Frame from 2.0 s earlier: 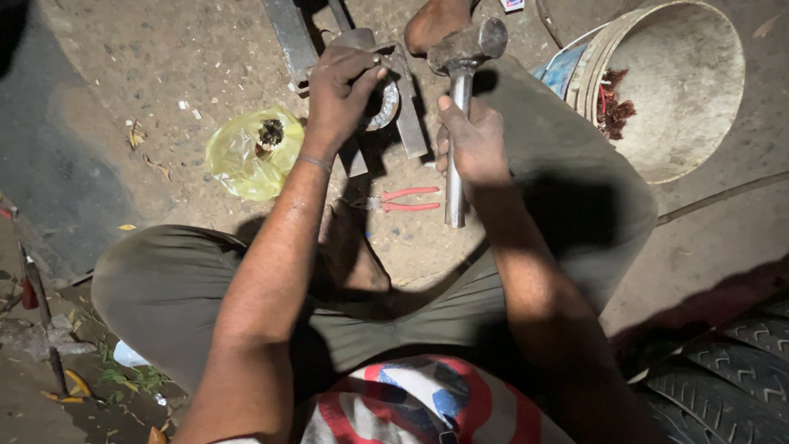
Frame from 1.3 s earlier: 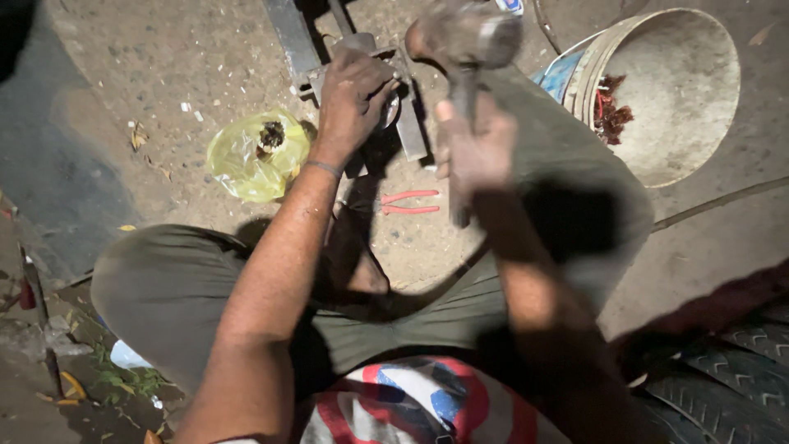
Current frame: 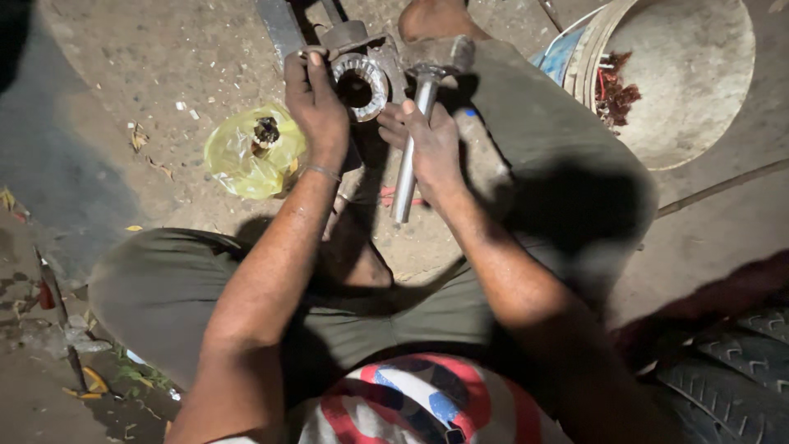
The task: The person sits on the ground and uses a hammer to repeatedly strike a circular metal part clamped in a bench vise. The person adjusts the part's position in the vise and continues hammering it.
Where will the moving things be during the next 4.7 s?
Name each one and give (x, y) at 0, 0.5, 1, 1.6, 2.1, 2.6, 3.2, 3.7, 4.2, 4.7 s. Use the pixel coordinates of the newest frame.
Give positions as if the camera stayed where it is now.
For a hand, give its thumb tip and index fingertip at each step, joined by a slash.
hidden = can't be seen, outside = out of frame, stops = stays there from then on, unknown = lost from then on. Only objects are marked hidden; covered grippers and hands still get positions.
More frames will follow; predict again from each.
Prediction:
steel-handled hammer: (424, 101) (450, 94) (443, 79) (440, 81) (436, 83) (416, 96) (435, 86) (430, 77) (426, 77) (418, 93)
thin metal punch: (316, 53) (360, 45) (369, 51) (376, 55) (368, 63) (343, 46) (352, 42) (366, 50) stops
left hand: (314, 57)/(322, 58) (350, 47)/(347, 40) (371, 63)/(366, 52) (374, 66)/(371, 54) (373, 68)/(370, 55) (329, 47)/(340, 53) (349, 46)/(346, 33) (365, 60)/(364, 46) (367, 57)/(361, 45) (360, 55)/(358, 42)
right hand: (409, 102)/(403, 103) (441, 87)/(429, 100) (422, 89)/(422, 103) (408, 102)/(409, 109) (420, 95)/(421, 115) (402, 105)/(397, 104) (421, 88)/(412, 95) (409, 91)/(410, 92) (404, 103)/(405, 107) (399, 105)/(403, 116)

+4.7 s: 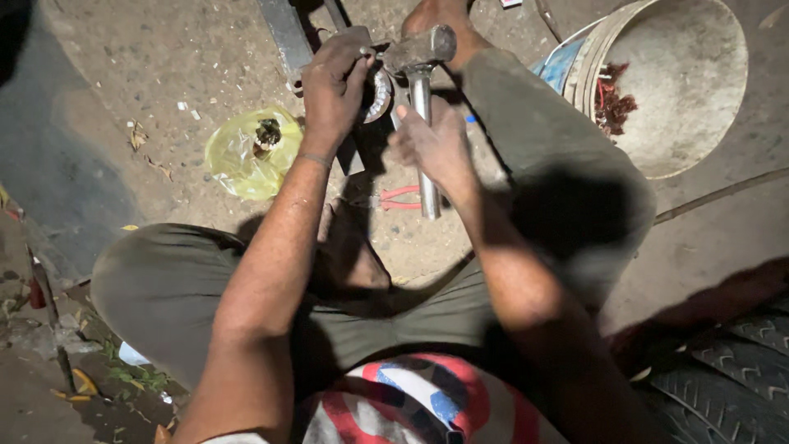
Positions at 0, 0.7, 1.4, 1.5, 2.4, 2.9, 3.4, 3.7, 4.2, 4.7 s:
steel-handled hammer: (420, 99) (415, 101) (445, 90) (445, 90) (442, 81) (428, 93) (420, 102) (414, 101) (446, 87) (416, 86)
thin metal punch: (369, 51) (325, 36) (362, 46) (363, 46) (376, 51) (368, 46) (334, 33) (334, 24) (367, 43) (370, 49)
left hand: (365, 60)/(362, 47) (329, 32)/(333, 52) (359, 49)/(359, 39) (359, 50)/(360, 39) (372, 66)/(371, 50) (364, 51)/(361, 40) (334, 32)/(339, 39) (335, 27)/(336, 26) (368, 53)/(363, 42) (373, 57)/(363, 48)
right hand: (402, 110)/(405, 121) (399, 114)/(395, 105) (431, 91)/(425, 87) (431, 92)/(423, 87) (422, 109)/(431, 103) (412, 110)/(418, 119) (403, 110)/(398, 105) (399, 108)/(393, 102) (426, 89)/(418, 93) (398, 103)/(410, 100)

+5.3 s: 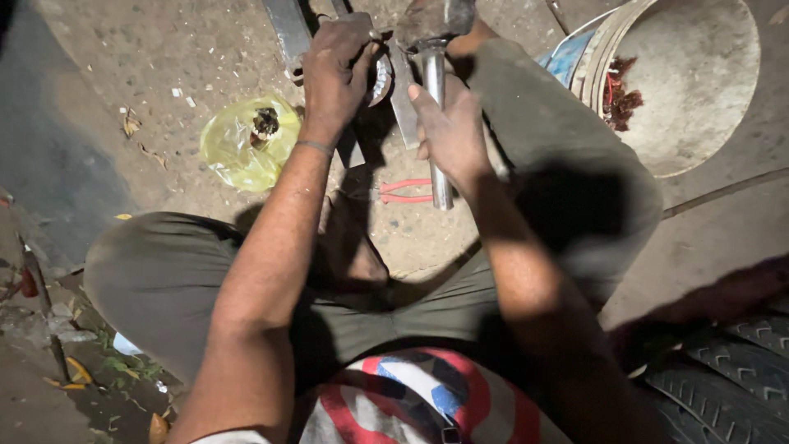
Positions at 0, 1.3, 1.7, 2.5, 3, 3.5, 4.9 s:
steel-handled hammer: (433, 74) (417, 92) (411, 96) (404, 86) (399, 81) (410, 87) (434, 93)
thin metal punch: (375, 36) hidden (328, 38) (334, 39) (329, 36) (333, 28) (349, 21)
left hand: (374, 43)/(368, 32) (325, 44)/(331, 53) (320, 36)/(329, 51) (329, 38)/(330, 45) (328, 30)/(324, 34) (331, 25)/(328, 36) (349, 22)/(351, 24)
right hand: (413, 92)/(418, 93) (397, 102)/(405, 102) (388, 112)/(394, 113) (381, 89)/(380, 90) (372, 85)/(380, 99) (388, 73)/(382, 72) (417, 89)/(410, 89)

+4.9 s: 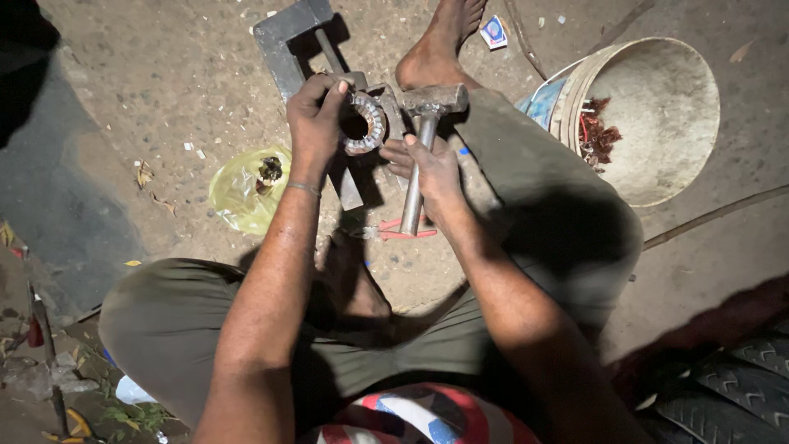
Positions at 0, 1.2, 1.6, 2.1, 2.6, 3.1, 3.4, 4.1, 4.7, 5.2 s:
steel-handled hammer: (425, 138) (411, 123) (369, 107) (365, 116) (416, 132) (417, 133) (420, 136) (429, 107) (415, 108) (426, 119)
thin metal punch: (345, 80) (366, 94) hidden hidden hidden (328, 89) (335, 75) (364, 91) (365, 91) (358, 82)
left hand: (345, 81)/(348, 82) (365, 91)/(365, 74) (348, 105)/(354, 95) (353, 109)/(351, 91) (346, 85)/(343, 86) (325, 92)/(332, 94) (334, 77)/(337, 73) (361, 102)/(358, 91) (359, 103)/(358, 92) (352, 88)/(350, 83)
right hand: (409, 136)/(404, 135) (390, 133)/(399, 131) (367, 136)/(361, 125) (356, 142)/(375, 142) (399, 150)/(401, 152) (400, 146)/(401, 144) (402, 146)/(399, 145) (405, 139)/(412, 124) (391, 135)/(399, 129) (405, 134)/(409, 144)

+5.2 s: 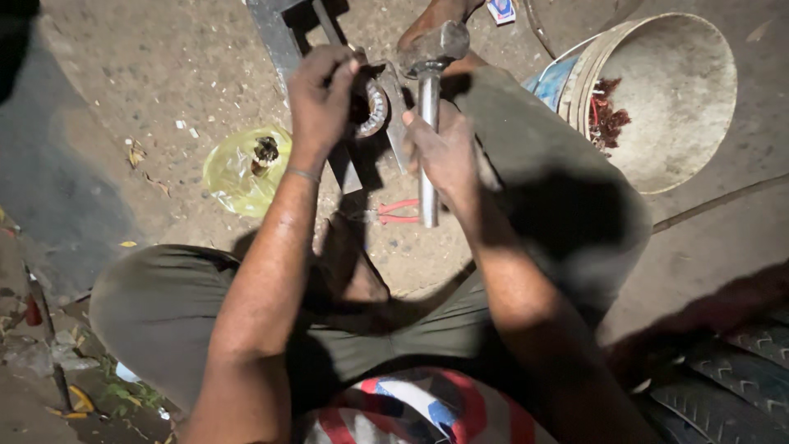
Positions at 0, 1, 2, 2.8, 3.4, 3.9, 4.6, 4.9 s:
steel-handled hammer: (429, 99) (429, 107) (389, 96) (413, 103) (413, 102) (428, 101) (414, 98) (430, 92)
thin metal punch: (357, 58) (339, 55) hidden (364, 69) (317, 61) (346, 62) (361, 69) (358, 70)
left hand: (351, 64)/(349, 59) (338, 53)/(344, 63) (345, 77)/(354, 61) (356, 80)/(358, 67) (318, 69)/(326, 69) (344, 67)/(345, 65) (352, 87)/(353, 67) (351, 85)/(353, 70)
right hand: (407, 115)/(410, 125) (411, 115)/(408, 113) (372, 126)/(378, 121) (393, 127)/(401, 132) (393, 126)/(399, 125) (411, 115)/(412, 114) (388, 114)/(395, 106) (408, 114)/(415, 115)

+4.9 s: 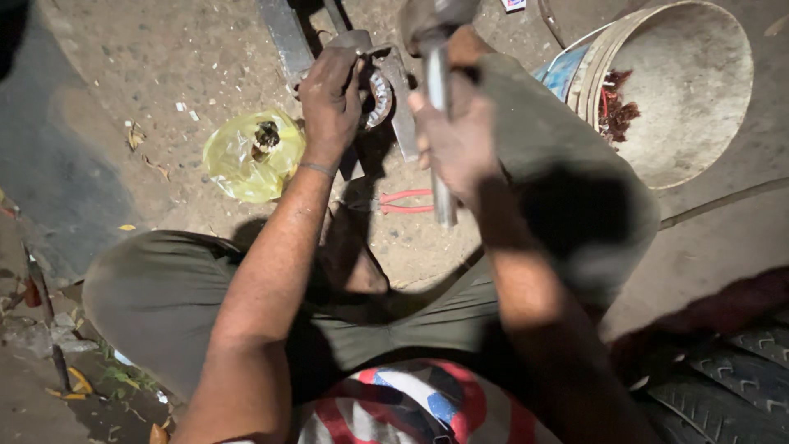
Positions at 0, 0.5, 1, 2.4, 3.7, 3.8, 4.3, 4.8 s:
steel-handled hammer: (436, 76) (407, 97) (439, 90) (420, 84) (422, 94) (425, 95) (445, 86) (429, 79)
thin metal punch: (362, 53) (360, 53) (332, 47) (362, 53) (334, 46) (330, 29) (363, 52) (367, 54)
left hand: (354, 68)/(357, 53) (353, 66)/(354, 50) (324, 36)/(326, 32) (357, 63)/(357, 53) (327, 44)/(332, 43) (330, 37)/(336, 35) (356, 55)/(358, 48) (359, 68)/(362, 51)
right hand: (412, 99)/(420, 101) (387, 115)/(393, 122) (414, 100)/(424, 116) (403, 113)/(411, 104) (401, 111)/(406, 111) (402, 108)/(406, 109) (421, 97)/(416, 100) (408, 106)/(416, 103)

